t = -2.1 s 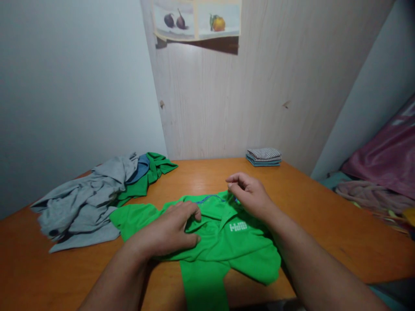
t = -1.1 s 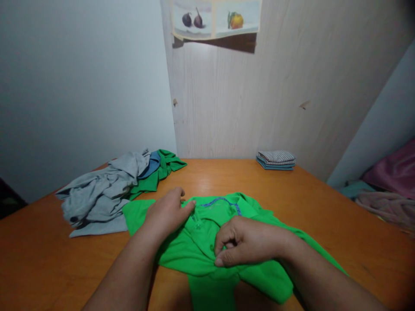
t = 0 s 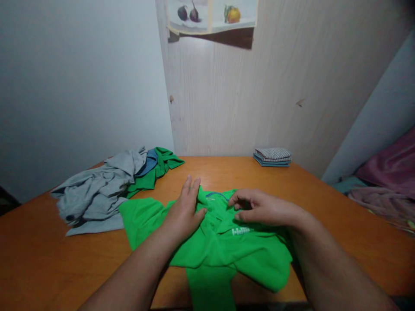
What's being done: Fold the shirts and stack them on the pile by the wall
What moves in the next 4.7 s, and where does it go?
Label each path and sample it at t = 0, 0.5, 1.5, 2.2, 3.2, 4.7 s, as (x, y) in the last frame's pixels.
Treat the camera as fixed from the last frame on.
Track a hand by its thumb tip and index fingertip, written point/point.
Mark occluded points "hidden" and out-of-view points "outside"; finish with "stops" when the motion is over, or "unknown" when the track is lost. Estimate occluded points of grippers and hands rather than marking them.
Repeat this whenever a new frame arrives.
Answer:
left hand: (203, 209)/(199, 180) (211, 214)/(208, 220) (212, 208)/(211, 212) (216, 206)/(213, 209) (215, 209)/(210, 204) (201, 201)/(199, 204)
right hand: (238, 218)/(230, 209) (231, 219)/(224, 219) (225, 203)/(221, 201) (222, 205)/(221, 204) (222, 214)/(219, 214) (217, 199)/(215, 198)

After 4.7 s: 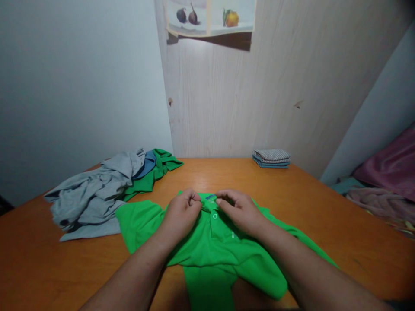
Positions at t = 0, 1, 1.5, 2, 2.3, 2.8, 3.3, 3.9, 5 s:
left hand: (200, 204)/(199, 206) (213, 209)/(207, 208) (210, 201)/(205, 203) (212, 202)/(207, 204) (215, 206)/(211, 208) (215, 209)/(213, 209) (216, 208)/(212, 212) (214, 211)/(210, 209) (214, 208)/(216, 204)
right hand: (217, 201)/(215, 200) (214, 211)/(216, 216) (227, 213)/(223, 202) (228, 200)/(218, 198) (220, 211)/(211, 208) (219, 208)/(220, 207) (219, 212)/(218, 211) (219, 211)/(220, 212) (218, 206)/(225, 214)

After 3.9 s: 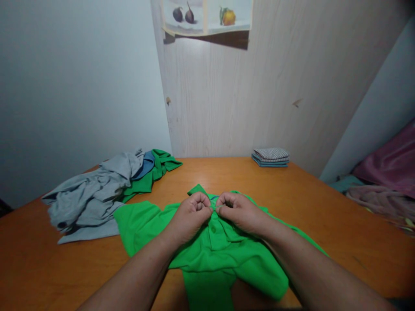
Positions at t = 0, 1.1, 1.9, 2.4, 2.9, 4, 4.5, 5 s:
left hand: (213, 211)/(209, 209) (213, 209)/(215, 204) (199, 195)/(197, 197) (198, 188)/(197, 195) (180, 186)/(180, 191) (185, 183)/(183, 185) unknown
right hand: (218, 211)/(219, 212) (217, 206)/(224, 214) (231, 188)/(237, 198) (230, 195)/(225, 188) (246, 179)/(242, 177) (233, 208)/(227, 203) (238, 184)/(238, 184) (236, 180)/(238, 184)

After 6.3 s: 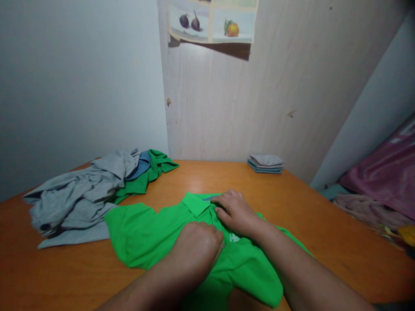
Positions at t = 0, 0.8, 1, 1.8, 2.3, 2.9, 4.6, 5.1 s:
bright green polo shirt: (224, 252) (227, 251) (226, 250) (212, 243) (211, 239) (207, 267) (217, 240) (225, 243)
left hand: (219, 244)/(214, 250) (221, 247)/(217, 247) (221, 248)/(220, 235) (204, 215)/(201, 220) (201, 211)/(199, 216) (217, 223)/(209, 227) (163, 208)/(163, 208) (161, 215)/(158, 203)
right hand: (216, 210)/(210, 203) (218, 206)/(217, 204) (217, 206)/(217, 202) (239, 191)/(238, 194) (236, 192)/(237, 196) (209, 256)/(204, 255) (268, 207)/(271, 213) (283, 189)/(282, 189)

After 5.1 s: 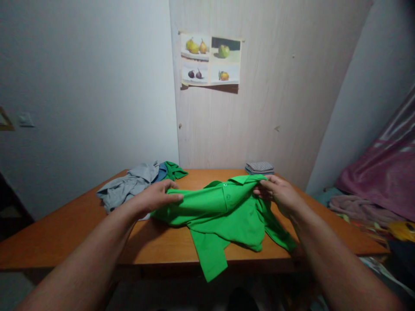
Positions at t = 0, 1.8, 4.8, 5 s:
bright green polo shirt: (222, 214) (214, 192) (213, 156) (212, 144)
left hand: (184, 196)/(180, 192) (164, 194)/(161, 199) (152, 139)/(150, 139) (142, 122)/(142, 120)
right hand: (258, 182)/(259, 182) (268, 194)/(269, 202) unknown

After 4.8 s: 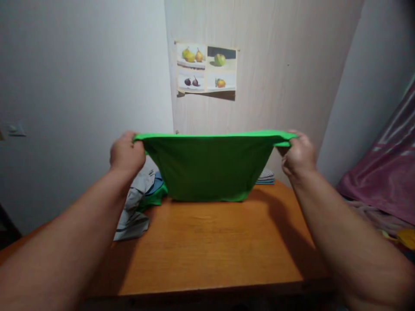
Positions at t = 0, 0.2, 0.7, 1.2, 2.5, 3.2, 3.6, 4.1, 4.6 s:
bright green polo shirt: (210, 164) (209, 153) (212, 211) (217, 225) (214, 224) (217, 225) (217, 227) (217, 237) (224, 246)
left hand: (144, 148)/(144, 148) (133, 131)/(134, 129) (152, 236)/(159, 235) (161, 282)/(158, 270) (197, 281)/(196, 277) (194, 283)/(188, 291) (162, 248)/(152, 243) unknown

